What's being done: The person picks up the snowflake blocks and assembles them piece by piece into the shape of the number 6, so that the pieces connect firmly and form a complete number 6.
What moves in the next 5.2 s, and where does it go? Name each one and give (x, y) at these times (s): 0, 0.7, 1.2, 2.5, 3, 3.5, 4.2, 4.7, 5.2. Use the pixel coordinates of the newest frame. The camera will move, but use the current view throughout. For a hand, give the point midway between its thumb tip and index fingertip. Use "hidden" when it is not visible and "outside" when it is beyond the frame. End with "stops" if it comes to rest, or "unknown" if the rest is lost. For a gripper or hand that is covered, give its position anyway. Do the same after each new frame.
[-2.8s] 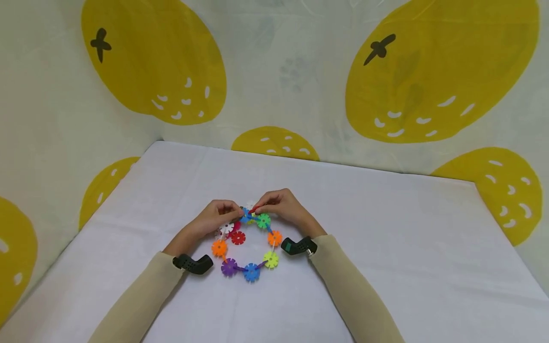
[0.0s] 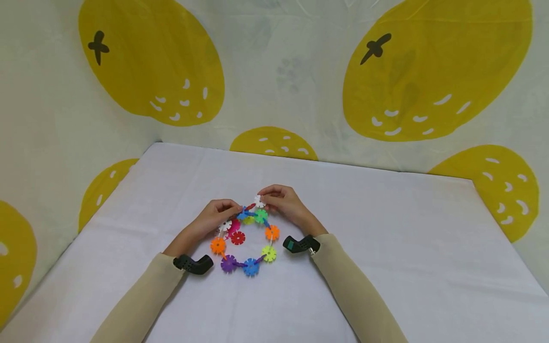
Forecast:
multicolored snowflake block assembly: (245, 241) (245, 242) (244, 244) (246, 237) (245, 238) (244, 244) (245, 247) (243, 250) (238, 253)
red snowflake block: (250, 207) (250, 207) (248, 208) (244, 203) (241, 205) (237, 211) (236, 213) (232, 217) (230, 220)
white snowflake block: (259, 201) (256, 202) (255, 203) (251, 197) (247, 198) (246, 205) (244, 205) (239, 208) (237, 210)
yellow snowflake block: hidden hidden hidden (261, 199) (258, 197) (255, 202) (252, 203) (248, 204) (245, 208)
right hand: (265, 198) (262, 199) (262, 202) (267, 201) (267, 198) (263, 204) (260, 205) (257, 206) (246, 210)

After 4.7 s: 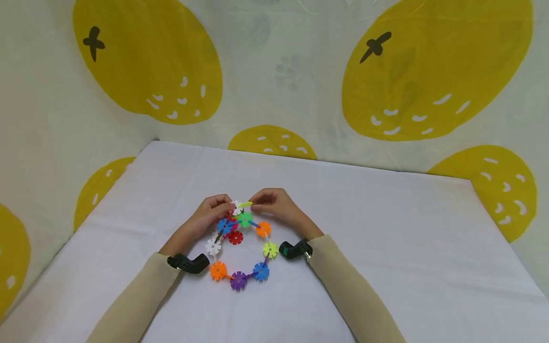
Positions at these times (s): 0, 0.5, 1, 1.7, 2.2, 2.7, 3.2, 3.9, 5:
right hand: (255, 206) (245, 210) (249, 210) (259, 196) (261, 193) (260, 195) (258, 198) (252, 212) (250, 215)

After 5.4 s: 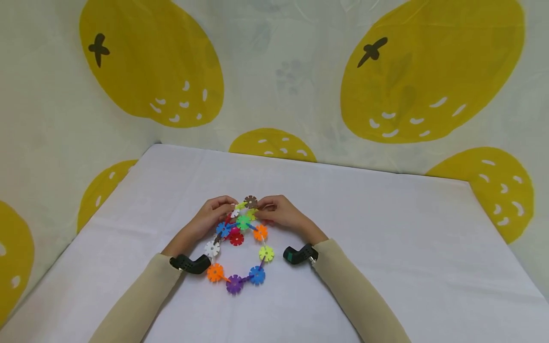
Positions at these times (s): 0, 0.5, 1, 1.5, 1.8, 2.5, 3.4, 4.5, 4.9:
multicolored snowflake block assembly: (238, 251) (241, 248) (244, 251) (245, 254) (249, 254) (250, 254) (238, 251) stops
red snowflake block: (228, 219) (228, 218) (231, 223) (227, 227) (228, 232) (228, 231) (214, 229) (212, 227) (219, 230)
yellow snowflake block: (241, 205) (241, 204) (241, 208) (237, 210) (237, 213) (237, 213) (223, 207) (222, 207) (229, 210)
brown snowflake block: (250, 202) (250, 200) (249, 203) (245, 205) (244, 208) (244, 208) (231, 202) (229, 203) (237, 207)
yellow snowflake block: (252, 213) (262, 204) (261, 204) (256, 206) (253, 208) (253, 208) (240, 203) (238, 201) (246, 206)
red snowflake block: (236, 238) (236, 238) (236, 238) (236, 238) (236, 238) (236, 238) (236, 238) (259, 218) (266, 211)
right hand: (260, 214) (269, 205) (267, 205) (262, 208) (260, 211) (259, 212) (251, 220) (249, 230) (262, 218)

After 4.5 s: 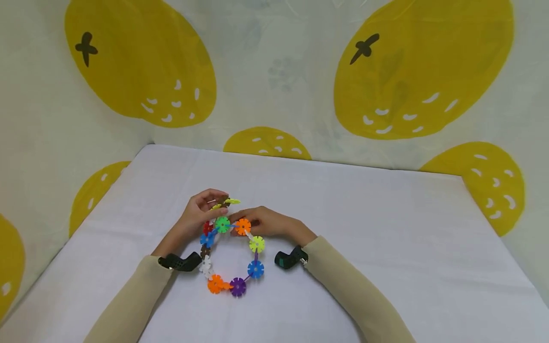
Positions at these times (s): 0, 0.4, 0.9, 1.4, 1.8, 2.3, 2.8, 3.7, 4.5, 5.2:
multicolored snowflake block assembly: (231, 252) (235, 254) (235, 253) (237, 255) (238, 254) (239, 254) (245, 255) (248, 263) stops
red snowflake block: (207, 228) (214, 230) (214, 230) (216, 232) (217, 231) (217, 231) (220, 232) (219, 253) stops
yellow snowflake block: (216, 207) (224, 210) (225, 211) (226, 212) (226, 212) (227, 211) (230, 212) (222, 232) stops
brown snowflake block: (224, 203) (231, 207) (232, 206) (233, 207) (233, 208) (234, 207) (237, 208) (228, 225) (223, 223) (224, 223)
yellow snowflake block: (232, 201) (241, 206) (242, 207) (243, 207) (243, 206) (244, 205) (246, 207) (238, 220) (231, 218) (231, 217)
white snowflake block: hidden (254, 213) (254, 211) (259, 207) (258, 204) (255, 205) (253, 207) (248, 217) (241, 212) (241, 211)
left hand: (231, 204) (239, 207) (240, 209) (242, 208) (241, 208) (241, 209) (243, 210) (247, 214) (243, 209) (242, 209)
right hand: (244, 230) (257, 217) (259, 213) (264, 204) (264, 198) (261, 201) (261, 202) (258, 208) (266, 214) (263, 213)

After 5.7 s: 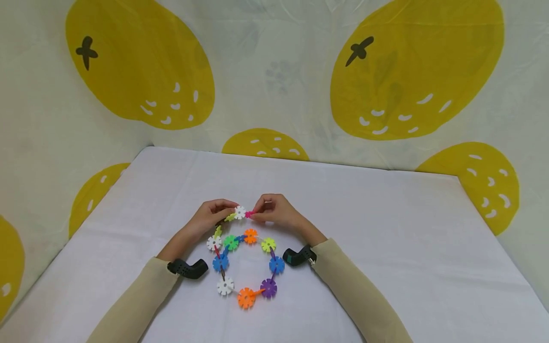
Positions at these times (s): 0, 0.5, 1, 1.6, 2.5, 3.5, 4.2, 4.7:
right hand: (258, 216) (256, 217) (254, 216) (259, 214) (265, 208) (264, 206) (259, 207) (257, 207)

